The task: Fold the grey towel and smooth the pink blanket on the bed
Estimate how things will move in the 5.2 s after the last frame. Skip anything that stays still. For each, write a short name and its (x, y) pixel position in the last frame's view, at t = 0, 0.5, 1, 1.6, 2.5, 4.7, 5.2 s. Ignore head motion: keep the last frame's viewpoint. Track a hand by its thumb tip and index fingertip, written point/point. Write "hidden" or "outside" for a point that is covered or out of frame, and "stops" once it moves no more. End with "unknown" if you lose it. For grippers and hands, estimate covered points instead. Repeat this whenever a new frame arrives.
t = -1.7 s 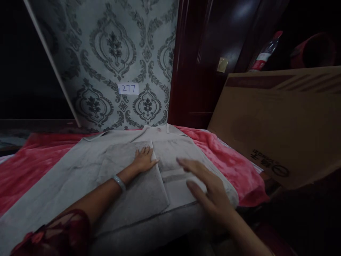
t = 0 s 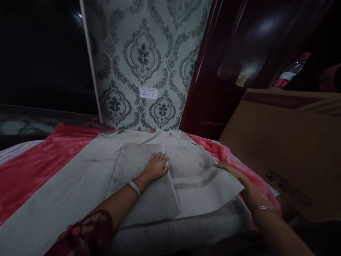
small folded grey towel: (168, 179) (145, 180) (147, 175) (149, 181) (146, 181) (145, 174) (145, 174)
left hand: (168, 167)/(169, 160) (134, 143)/(142, 153) (137, 156)/(140, 147) (133, 179)/(135, 167) (130, 153)/(135, 144) (155, 153)/(158, 146) (145, 147)/(144, 148)
right hand: (212, 166)/(208, 163) (138, 175)/(132, 165) (153, 174)/(150, 165) (157, 182)/(156, 169) (146, 182)/(147, 166) (143, 202)/(132, 180) (150, 180)/(145, 171)

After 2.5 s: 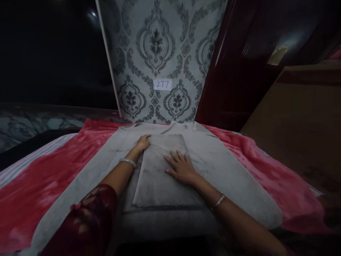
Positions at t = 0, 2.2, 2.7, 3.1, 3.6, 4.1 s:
small folded grey towel: (164, 171) (163, 164) (163, 164) (165, 172) (165, 167) (159, 129)
left hand: (148, 144)/(151, 136) (171, 145)/(173, 138) (161, 139)/(160, 140) (168, 140)/(165, 138) (164, 132)/(163, 131) (124, 112)/(123, 106)
right hand: (164, 171)/(164, 157) (164, 188)/(153, 168) (168, 169)/(162, 161) (189, 167)/(188, 158) (189, 182)/(185, 177) (215, 150)/(205, 138)

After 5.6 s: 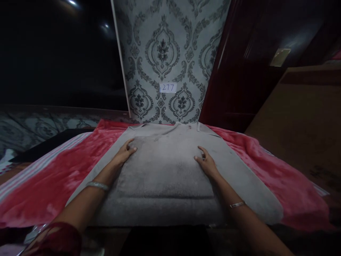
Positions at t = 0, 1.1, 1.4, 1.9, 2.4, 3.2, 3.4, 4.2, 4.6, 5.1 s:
left hand: (137, 148)/(134, 141) (153, 155)/(150, 147) (151, 154)/(150, 147) (151, 174)/(150, 163) (148, 164)/(148, 155) (150, 151)/(149, 145) (148, 150)/(149, 145) (135, 173)/(138, 163) (136, 164)/(136, 155) (149, 155)/(148, 149)
right hand: (196, 158)/(198, 149) (187, 156)/(190, 148) (181, 159)/(184, 149) (183, 181)/(184, 168) (179, 165)/(177, 154) (188, 157)/(190, 150) (195, 159)/(197, 152) (192, 187)/(193, 173) (186, 169)/(186, 157) (165, 156)/(168, 147)

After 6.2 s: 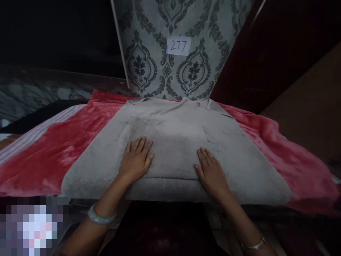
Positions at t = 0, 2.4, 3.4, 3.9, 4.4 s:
small folded grey towel: (166, 149) (161, 156) (164, 157) (165, 143) (165, 143)
left hand: (150, 155)/(150, 142) (135, 131)/(134, 118) (152, 134)/(152, 123) (159, 121)/(160, 116) (158, 121)/(160, 116)
right hand: (194, 164)/(195, 151) (200, 149)/(205, 138) (194, 144)/(189, 135) (162, 123)/(162, 117) (180, 143)/(182, 133)

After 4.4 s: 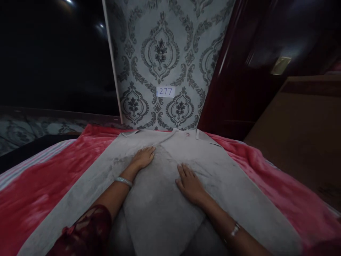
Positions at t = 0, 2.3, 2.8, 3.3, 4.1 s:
small folded grey towel: (163, 196) (143, 221) (153, 212) outside hidden
left hand: (153, 155)/(155, 148) (118, 200)/(120, 190) unknown
right hand: (176, 180)/(178, 167) (168, 174)/(167, 178) (193, 203)/(186, 190) unknown

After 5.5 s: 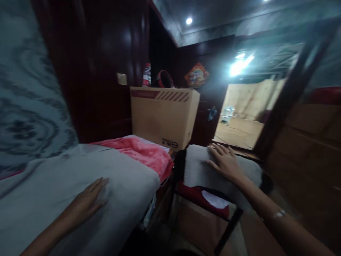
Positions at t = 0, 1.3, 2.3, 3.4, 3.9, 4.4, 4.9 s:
large grey plush towel: (75, 192) (75, 192) hidden outside outside outside outside
left hand: (104, 199)/(109, 181) outside unknown
right hand: (208, 158)/(208, 146) (81, 198)/(80, 193) (51, 195)/(54, 187) (127, 177)/(127, 170) (143, 173)/(147, 171) (140, 170)/(144, 170) (65, 207)/(63, 195)

